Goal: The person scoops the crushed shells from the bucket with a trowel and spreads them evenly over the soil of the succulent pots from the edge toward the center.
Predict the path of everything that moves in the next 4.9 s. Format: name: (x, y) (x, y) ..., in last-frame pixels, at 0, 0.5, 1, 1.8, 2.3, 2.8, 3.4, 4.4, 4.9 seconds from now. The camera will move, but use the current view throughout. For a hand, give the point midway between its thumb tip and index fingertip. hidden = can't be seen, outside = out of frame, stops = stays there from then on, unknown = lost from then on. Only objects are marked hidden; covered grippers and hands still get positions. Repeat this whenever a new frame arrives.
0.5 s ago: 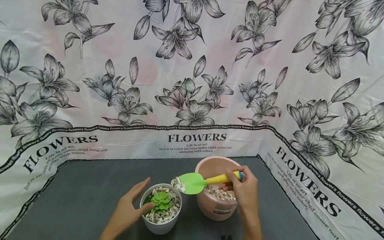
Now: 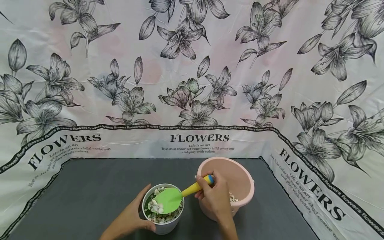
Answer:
green trowel with yellow and blue handle: (182, 194) (169, 193) (177, 185) (234, 170) (234, 184) (231, 183) (227, 184) (241, 181) (238, 179)
left hand: (159, 199) (159, 204) (159, 207) (161, 200) (200, 181) (212, 190) (211, 188) (210, 187) (202, 190)
right hand: (202, 176) (179, 184) (192, 178) (254, 164) (238, 175) (238, 177) (243, 173) (267, 172) (264, 170)

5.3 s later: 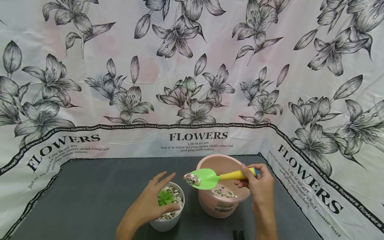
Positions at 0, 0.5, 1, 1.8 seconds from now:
green trowel with yellow and blue handle: (221, 177) (199, 183) (179, 190) (208, 164)
left hand: (182, 188) (160, 194) (161, 202) (161, 201)
right hand: (246, 166) (222, 167) (196, 172) (226, 159)

